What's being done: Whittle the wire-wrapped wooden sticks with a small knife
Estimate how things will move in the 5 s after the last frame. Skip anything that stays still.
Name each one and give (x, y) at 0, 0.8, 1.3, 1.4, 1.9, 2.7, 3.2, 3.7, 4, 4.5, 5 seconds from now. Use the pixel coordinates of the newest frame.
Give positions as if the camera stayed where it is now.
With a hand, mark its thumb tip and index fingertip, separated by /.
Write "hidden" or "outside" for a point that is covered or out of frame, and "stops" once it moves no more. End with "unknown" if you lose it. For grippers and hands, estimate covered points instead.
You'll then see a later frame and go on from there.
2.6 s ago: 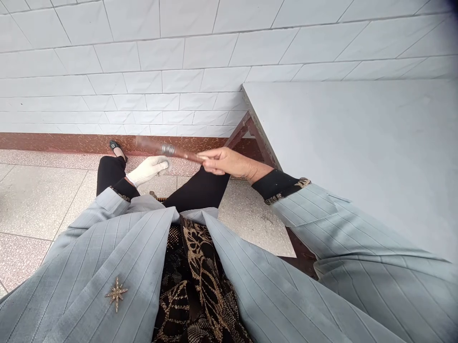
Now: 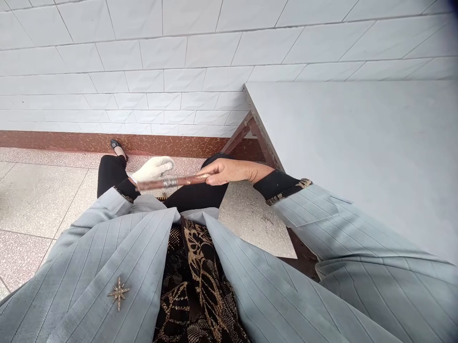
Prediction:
wire-wrapped wooden stick: (177, 181) (187, 185) (177, 161) (183, 142) (189, 167) (178, 171) (187, 177) (178, 181) (200, 121) (190, 169) (179, 183)
left hand: (173, 166)/(171, 170) (172, 172)/(171, 176) (177, 173)/(177, 178) (174, 173)/(175, 179) (165, 163)/(166, 167) (170, 172)/(168, 177) (170, 175)/(167, 181) (174, 170)/(173, 174) (169, 171)/(168, 178) (160, 160)/(163, 164) (160, 155)/(161, 160)
right hand: (203, 183)/(192, 181) (205, 187)/(202, 185) (200, 170)/(190, 168) (201, 155)/(194, 153) (207, 170)/(202, 171) (201, 175)/(190, 171) (204, 179)/(202, 181) (205, 181)/(196, 182) (213, 140)/(207, 142) (208, 172)/(202, 170) (206, 184)/(194, 181)

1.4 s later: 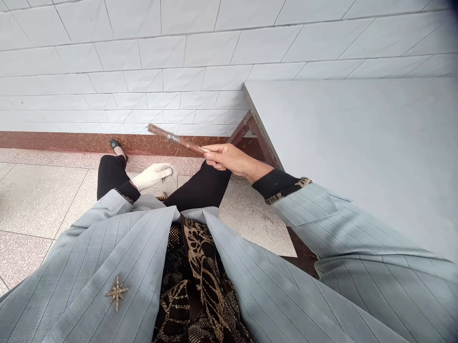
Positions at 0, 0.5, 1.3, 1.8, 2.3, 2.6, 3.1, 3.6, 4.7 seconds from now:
wire-wrapped wooden stick: (182, 141) (189, 166) (177, 170) (187, 176) (178, 180) (199, 120) (190, 168) (178, 182) (181, 183)
left hand: (174, 172)/(175, 178) (164, 163)/(166, 167) (169, 171)/(168, 176) (169, 174)/(166, 180) (174, 169)/(172, 174) (168, 171)/(167, 178) (159, 159)/(163, 163) (159, 154)/(160, 159) (168, 163)/(168, 167)
right hand: (200, 154)/(193, 152) (206, 170)/(202, 170) (201, 174)/(190, 170) (203, 178)/(202, 180) (204, 180)/(195, 181) (212, 139)/(207, 141) (207, 171)/(201, 170) (206, 183)/(194, 180) (205, 184)/(196, 182)

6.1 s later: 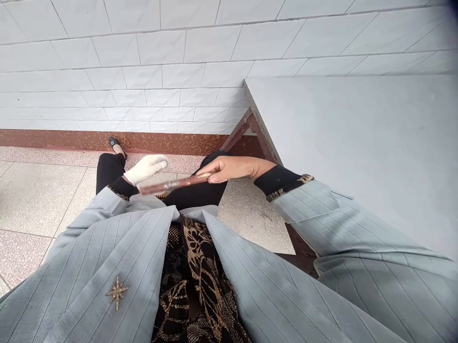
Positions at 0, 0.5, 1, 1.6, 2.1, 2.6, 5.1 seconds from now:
wire-wrapped wooden stick: (178, 183) (193, 141) (189, 164) (177, 146) (191, 150) hidden (176, 170)
left hand: (167, 164)/(167, 169) (159, 161)/(162, 165) (160, 158)/(163, 159) (168, 164)/(167, 168) (169, 168)/(167, 174) stops
right hand: (205, 174)/(192, 168) (209, 153)/(204, 149) (206, 168)/(200, 166) (201, 161)/(190, 152) (208, 157)/(202, 151) unknown

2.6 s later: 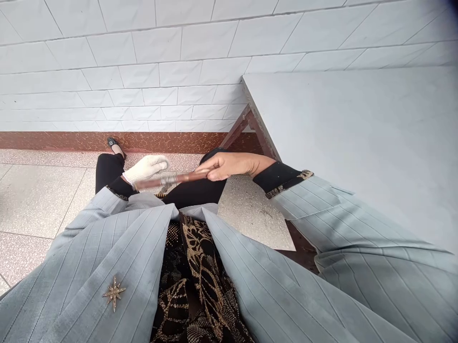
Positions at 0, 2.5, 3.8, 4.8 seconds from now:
wire-wrapped wooden stick: hidden (175, 168) (179, 139) hidden

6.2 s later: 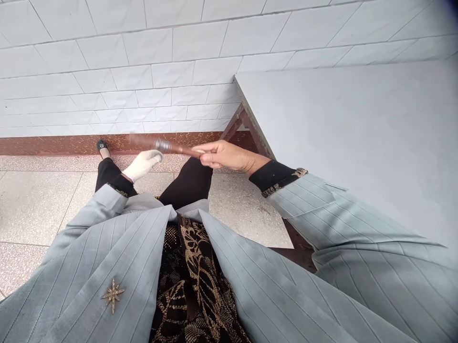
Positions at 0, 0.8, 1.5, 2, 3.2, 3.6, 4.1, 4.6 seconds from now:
wire-wrapped wooden stick: (172, 148) (179, 145) (183, 143) (170, 160) (175, 145) (189, 137) (183, 157) (175, 147)
left hand: (161, 158)/(162, 162) (156, 156)/(160, 161) (157, 169)/(159, 171) (158, 158)/(161, 162) (159, 161)/(162, 166) (159, 173)/(163, 176) (151, 155)/(157, 157) (162, 165)/(164, 169)

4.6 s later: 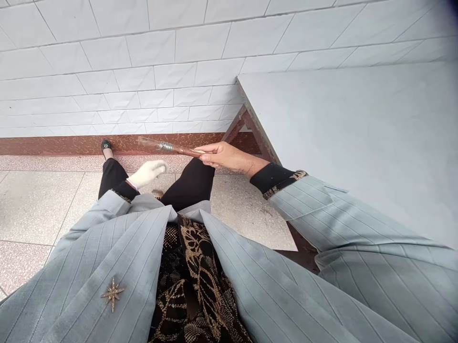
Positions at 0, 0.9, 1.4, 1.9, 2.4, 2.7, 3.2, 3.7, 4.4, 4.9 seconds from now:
wire-wrapped wooden stick: (175, 149) (180, 175) (193, 107) (192, 144) (184, 137) (177, 131) (188, 150) (178, 183) (186, 153) (174, 173)
left hand: (162, 166)/(165, 170) (165, 168)/(166, 170) (167, 170)/(168, 176) (161, 173)/(162, 176) (150, 149)/(155, 151) (164, 168)/(166, 173) (167, 174)/(169, 179) (160, 156)/(164, 159) (167, 172)/(169, 175) (167, 165)/(169, 169)
right hand: (197, 161)/(188, 154) (199, 179)/(198, 179) (207, 134)/(204, 138) (207, 153)/(204, 153) unknown

